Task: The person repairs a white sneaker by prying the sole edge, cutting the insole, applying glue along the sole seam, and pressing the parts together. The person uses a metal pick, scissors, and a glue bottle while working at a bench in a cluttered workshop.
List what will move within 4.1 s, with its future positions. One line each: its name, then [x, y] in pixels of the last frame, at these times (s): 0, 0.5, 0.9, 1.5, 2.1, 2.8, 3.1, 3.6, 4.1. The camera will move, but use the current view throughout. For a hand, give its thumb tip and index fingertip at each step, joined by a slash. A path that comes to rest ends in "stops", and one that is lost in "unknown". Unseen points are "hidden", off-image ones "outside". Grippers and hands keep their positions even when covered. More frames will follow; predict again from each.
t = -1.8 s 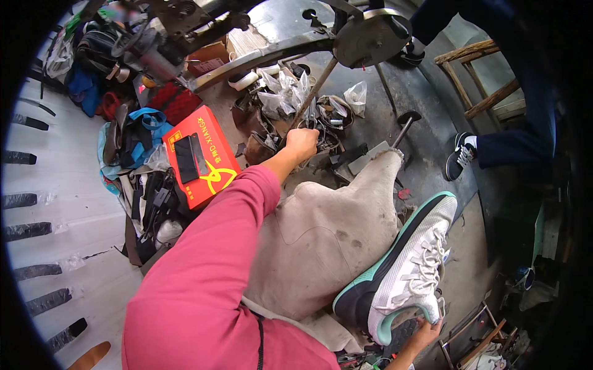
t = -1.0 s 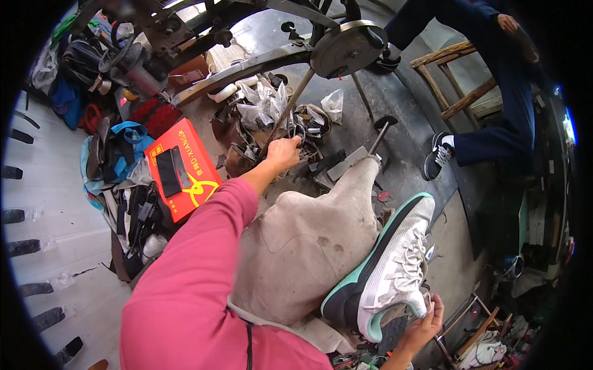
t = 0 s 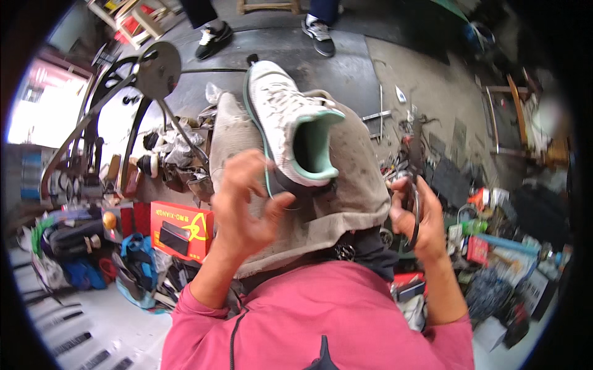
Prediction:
white sneaker with mint trim: [289, 129] [296, 121] [284, 121] [286, 124] [293, 124] [299, 122] [295, 123] [292, 127] [283, 126]
black-handled metal scissors: [413, 180] [371, 183] [351, 148] [347, 142] [352, 149] [361, 148] [354, 150] [358, 157] [344, 151]
left hand: [297, 203]/[279, 167] [287, 210]/[287, 202] [319, 212]/[314, 206] [325, 217]/[319, 210] [331, 227]/[318, 220] [337, 221]/[324, 214] [336, 223]/[320, 218] [325, 221]/[313, 214] [316, 217]/[311, 212]
right hand: [391, 209]/[393, 190] [362, 177]/[368, 215] [319, 119]/[344, 164] [311, 120]/[332, 147] [328, 133]/[332, 156] [334, 136]/[344, 150] [329, 136]/[337, 149] [329, 140]/[334, 153] [306, 126]/[330, 157]

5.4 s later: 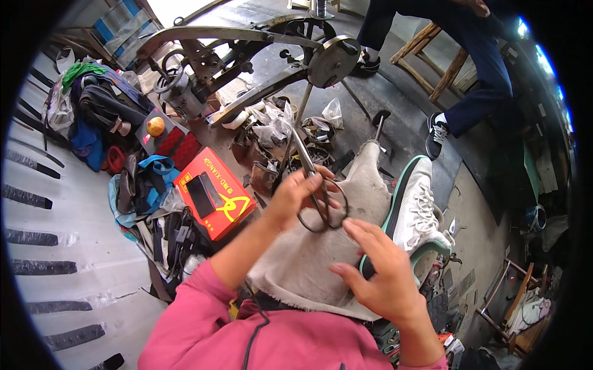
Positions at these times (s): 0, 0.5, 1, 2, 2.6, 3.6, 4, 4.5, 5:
white sneaker with mint trim: [414, 217] [414, 217] [414, 217] [395, 217] [398, 225] [407, 259] [397, 252] [397, 250] [402, 267]
small glue bottle with pink label: hidden hidden hidden hidden hidden [470, 257] [466, 228] [465, 233] [471, 237]
left hand: [318, 177]/[329, 178] [299, 154]/[294, 152] [324, 119]/[326, 109] [412, 128]/[412, 131] [435, 131]/[433, 135] [450, 230]/[445, 218] [442, 226]/[440, 209] [441, 224]/[437, 212] [446, 243]/[446, 218]
right hand: [339, 267]/[351, 223] [449, 294]/[450, 287] [390, 302]/[391, 298] [353, 345]/[353, 347] [352, 343]/[353, 341] [469, 238]/[464, 233] [455, 211]/[449, 214] [453, 217]/[447, 218] [457, 226]/[452, 229]

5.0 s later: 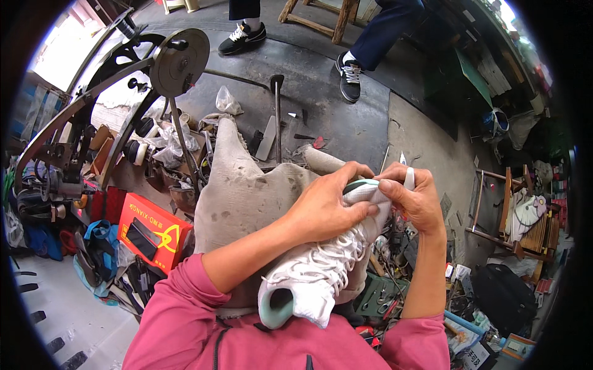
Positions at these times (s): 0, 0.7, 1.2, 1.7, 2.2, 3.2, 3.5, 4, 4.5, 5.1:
white sneaker with mint trim: [322, 257] [324, 259] [320, 251] [300, 301] [300, 301] [300, 301] [300, 301] [300, 301] [300, 301] [324, 259]
small glue bottle with pink label: [407, 190] [398, 226] [386, 257] [363, 300] [359, 280] [364, 250] [369, 268] [346, 248] [437, 237] [411, 230]
left hand: [373, 209]/[367, 176] [355, 204]/[363, 180] [362, 219]/[370, 177] [364, 312]/[374, 293] [381, 296]/[387, 288] [374, 255]/[374, 248] [376, 282]/[377, 272] [328, 256]/[337, 247] [170, 215]/[170, 213] [162, 189]/[164, 182]
right hand: [381, 184]/[378, 187] [405, 197]/[392, 191] [380, 239]/[380, 234] [353, 313]/[340, 284] [339, 278]/[352, 253] [353, 254]/[365, 216] [397, 266]/[371, 222] [361, 269]/[360, 226] [423, 232]/[423, 223] [399, 225]/[398, 219]

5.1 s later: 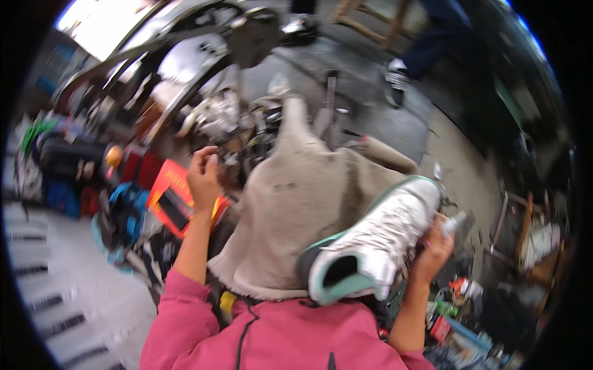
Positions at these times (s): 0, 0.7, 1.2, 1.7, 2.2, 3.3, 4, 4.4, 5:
small glue bottle with pink label: [448, 228] [434, 226] [443, 219] [448, 212] [449, 211] [450, 211] [453, 209] stops
left hand: [213, 156]/[216, 150] [429, 196]/[412, 186] [420, 199]/[414, 188] [418, 196]/[410, 185] [421, 197]/[411, 181] stops
right hand: [439, 221]/[437, 216] [423, 229]/[425, 214] [436, 223]/[445, 208] [440, 213]/[449, 201] [438, 208]/[453, 199] [438, 207]/[454, 201] [442, 207]/[456, 199] [443, 205]/[457, 197] [446, 200]/[457, 194]

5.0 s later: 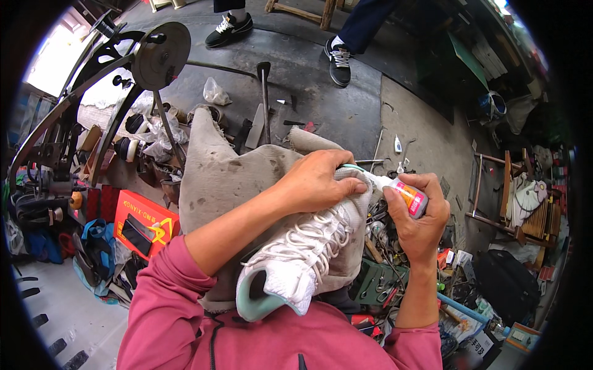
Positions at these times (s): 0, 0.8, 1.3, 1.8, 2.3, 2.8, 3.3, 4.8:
small glue bottle with pink label: [402, 194] [401, 194] [402, 192] [405, 188] [405, 191] [403, 190] [415, 176] [406, 192]
left hand: [363, 189]/[348, 171] [364, 188]/[350, 168] [360, 185]/[349, 171] [368, 202]/[351, 164] [359, 200]/[354, 163] stops
right hand: [388, 189]/[402, 179] [385, 188]/[401, 178] [388, 187]/[402, 177] [396, 181]/[405, 174] [396, 183]/[407, 177] [391, 181]/[403, 176] [436, 176]/[420, 161] [398, 190]/[409, 180]

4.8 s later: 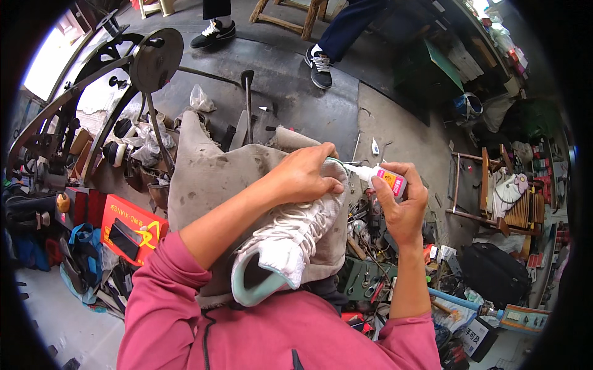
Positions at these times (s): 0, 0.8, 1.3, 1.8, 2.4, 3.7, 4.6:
small glue bottle with pink label: [382, 179] [376, 170] [375, 170] [374, 169] [377, 170] [375, 169] [382, 167]
left hand: [339, 187]/[331, 158] [341, 189]/[332, 156] [341, 189]/[332, 157] [341, 189]/[332, 157] [334, 159]/[333, 168] [333, 172]/[331, 164] [334, 170]/[332, 163]
right hand: [374, 178]/[384, 169] [365, 164]/[377, 156] [366, 165]/[377, 158] [365, 162]/[376, 155] [366, 164]/[377, 157] [362, 165]/[374, 156] [368, 160]/[379, 152]

